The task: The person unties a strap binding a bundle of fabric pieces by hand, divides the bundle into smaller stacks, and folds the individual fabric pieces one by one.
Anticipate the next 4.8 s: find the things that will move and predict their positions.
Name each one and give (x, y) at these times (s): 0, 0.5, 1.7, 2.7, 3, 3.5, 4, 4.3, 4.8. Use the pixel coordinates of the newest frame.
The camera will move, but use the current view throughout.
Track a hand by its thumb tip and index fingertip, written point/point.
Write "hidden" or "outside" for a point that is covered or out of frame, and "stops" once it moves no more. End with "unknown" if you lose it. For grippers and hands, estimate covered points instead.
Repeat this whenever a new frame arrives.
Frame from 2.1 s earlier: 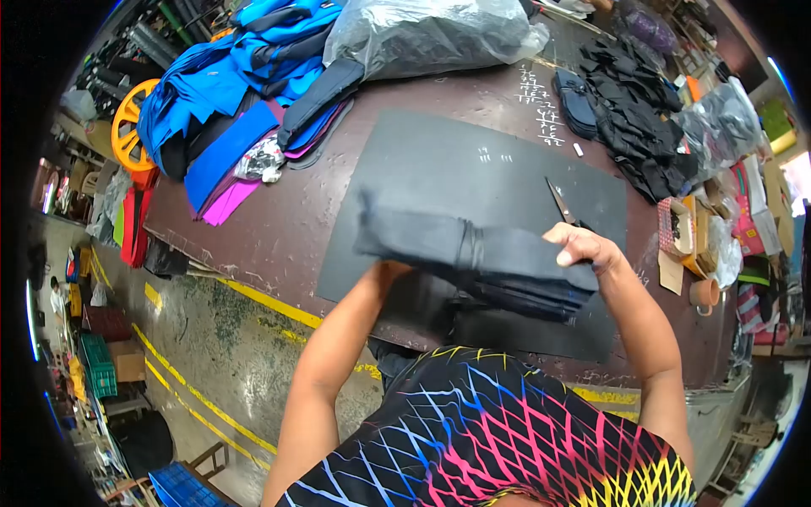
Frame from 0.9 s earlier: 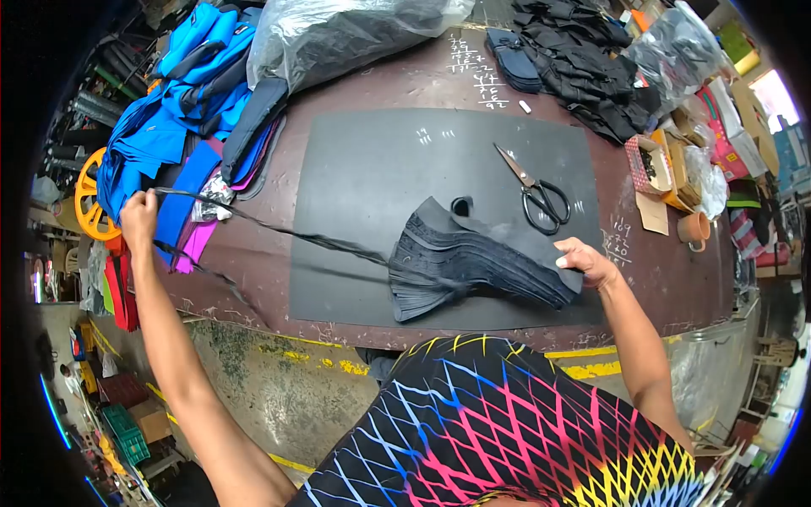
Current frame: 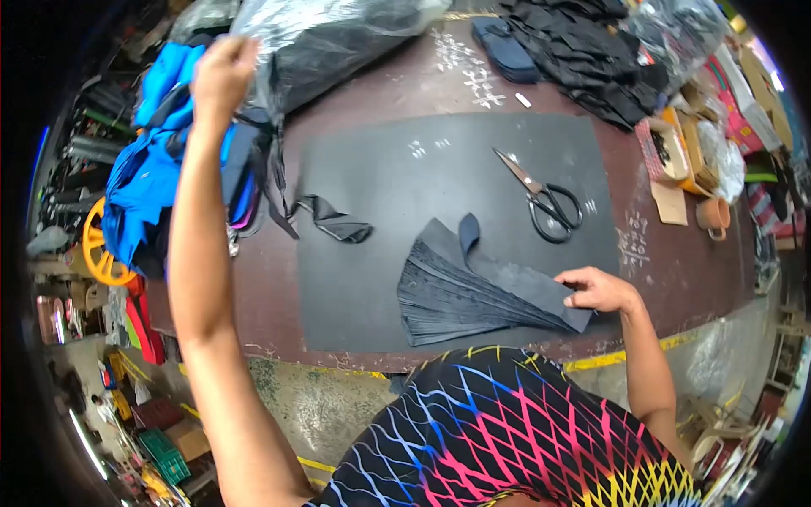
long black fabric strap: (278, 171) (410, 134) stops
stack of dark navy fabric strips: (479, 307) (471, 306) (477, 338) (462, 313) (466, 309) (451, 284) (428, 229) (430, 235) (434, 242)
stack of dark navy fabric strips: (490, 281) (486, 284) (481, 312) (464, 286) (468, 283) (448, 265) (426, 202) stops
left hand: (258, 42)/(249, 43) (467, 260)/(468, 244) (445, 350)/(434, 295) (406, 326)/(416, 270) (391, 328)/(400, 275) (385, 312)/(391, 263) (363, 249)/(363, 201) (363, 256)/(363, 209) (368, 251)/(367, 206)
right hand: (567, 305)/(549, 291) (549, 310)/(538, 290) (533, 357)/(536, 303) (538, 320)/(534, 264) (538, 314)/(532, 265) (521, 271)/(524, 250) (490, 224)/(486, 182) (500, 248)/(486, 211) (503, 259)/(493, 233)

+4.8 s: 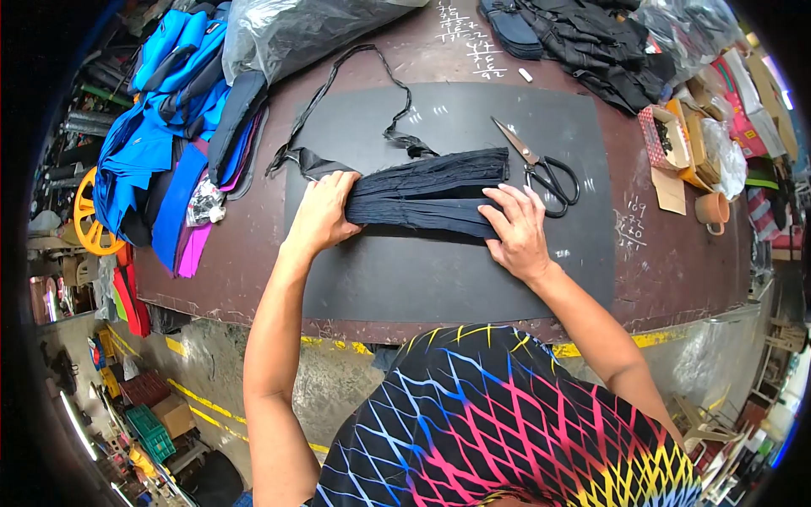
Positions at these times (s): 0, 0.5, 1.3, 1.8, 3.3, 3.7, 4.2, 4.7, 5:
stack of dark navy fabric strips: (424, 215) (419, 241) (443, 257) (443, 257) (432, 263) (434, 236) (402, 248) (399, 243) (391, 247)
stack of dark navy fabric strips: (424, 175) (417, 177) (411, 194) (387, 91) (378, 102) stops
left hand: (356, 223)/(357, 177) (372, 214)/(358, 166) (354, 220)/(359, 193) (335, 125)/(336, 102) (449, 290)/(440, 253) (461, 245)/(435, 218) (457, 238)/(442, 209) (431, 224)/(426, 211) (425, 227)/(421, 216)
right hand: (495, 237)/(486, 209) (497, 265)/(486, 243) (486, 187)/(477, 153) (473, 89)/(461, 71) (501, 291)/(505, 260) (504, 219)/(511, 199) (454, 267)/(462, 220) (446, 239)/(458, 225) (442, 236)/(451, 230)

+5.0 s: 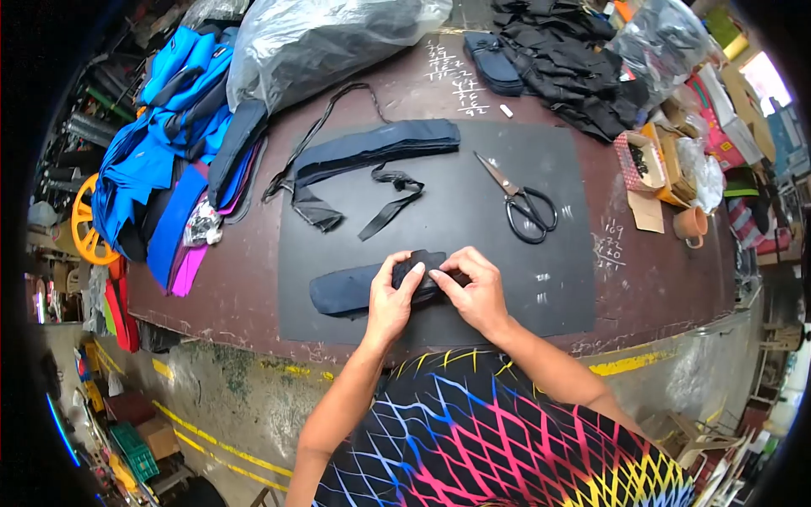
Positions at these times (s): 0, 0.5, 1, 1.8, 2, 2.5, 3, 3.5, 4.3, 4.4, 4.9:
stack of dark navy fabric strips: (387, 284) (394, 279) (398, 282) (401, 284) (400, 283) (401, 285) (415, 275) (406, 273) (220, 219) (211, 218) (381, 261)
left hand: (419, 266)/(415, 256) (418, 261)/(421, 253) (422, 266)/(420, 256) (423, 272)/(421, 261) (422, 269)/(420, 262) (422, 271)/(420, 263) (446, 248)/(437, 225) (447, 281)/(447, 249) (209, 197)/(172, 160) (223, 213)/(159, 187) (419, 272)/(373, 251)
right hand: (436, 274)/(444, 268) (458, 258)/(456, 261) (441, 270)/(447, 265) (443, 269)/(448, 263) (454, 259)/(466, 251) (438, 273)/(446, 263) (514, 261)/(511, 248) (514, 271)/(515, 263) (511, 269)/(513, 259) (507, 268)/(507, 257) (431, 288)/(427, 262)

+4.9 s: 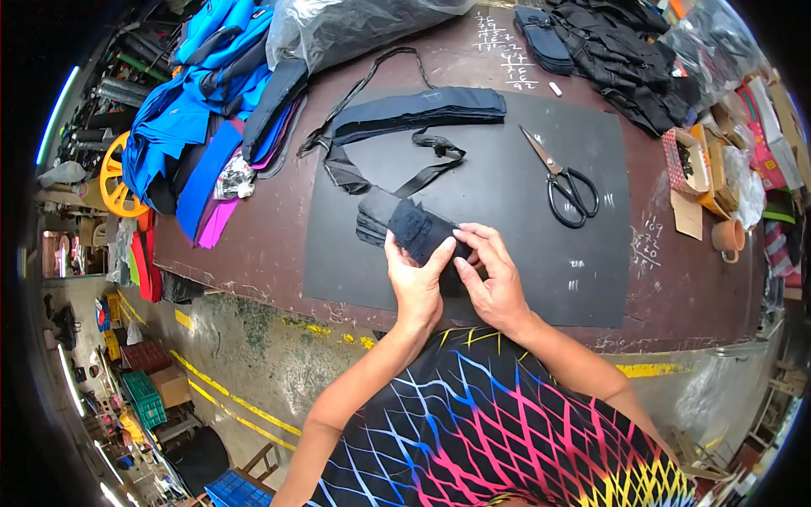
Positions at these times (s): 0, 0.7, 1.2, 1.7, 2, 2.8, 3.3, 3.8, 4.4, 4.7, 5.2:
stack of dark navy fabric strips: (412, 228) (411, 236) (412, 237) (428, 239) (429, 239) (432, 239) (431, 239) (436, 242) stops
left hand: (450, 243)/(405, 217) (428, 250)/(411, 230) (454, 264)/(451, 243) (459, 246)/(456, 228) (459, 252)/(456, 228) (456, 245)/(453, 224) (452, 242)/(452, 223) (458, 243)/(456, 224) (459, 244)/(460, 229) stops
right hand: (460, 261)/(459, 233) (455, 277)/(437, 242) (463, 280)/(454, 243) (473, 256)/(483, 236) (471, 245)/(480, 238) (474, 243)/(479, 240) (492, 236)/(490, 242) (476, 250)/(484, 240) (486, 244)/(493, 240) (479, 251)/(488, 242) (479, 249)/(486, 247)

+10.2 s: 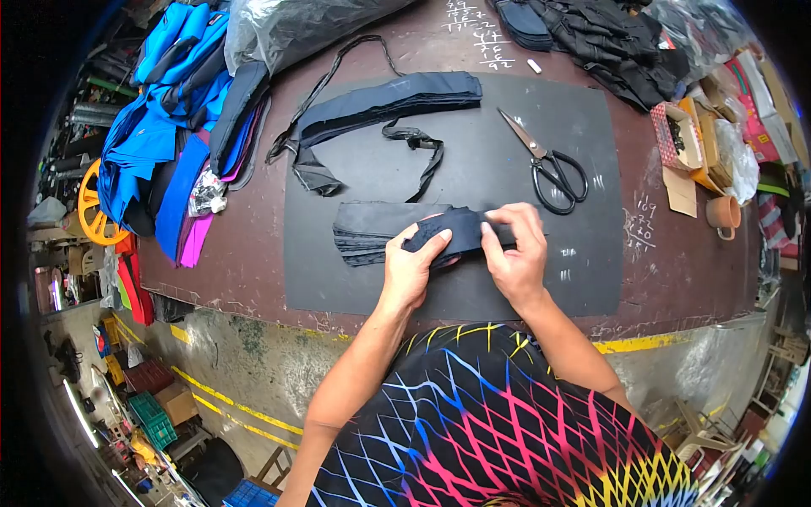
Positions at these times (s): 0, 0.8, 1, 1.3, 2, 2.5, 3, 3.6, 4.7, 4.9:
right hand: (476, 229)/(484, 225) (463, 237)/(471, 233) (465, 236)/(472, 230) (469, 235)/(479, 230) (464, 239)/(471, 234) (466, 235)/(472, 232) (480, 232)/(487, 224) (466, 238)/(474, 234) (470, 233)/(477, 228) (463, 239)/(470, 235)

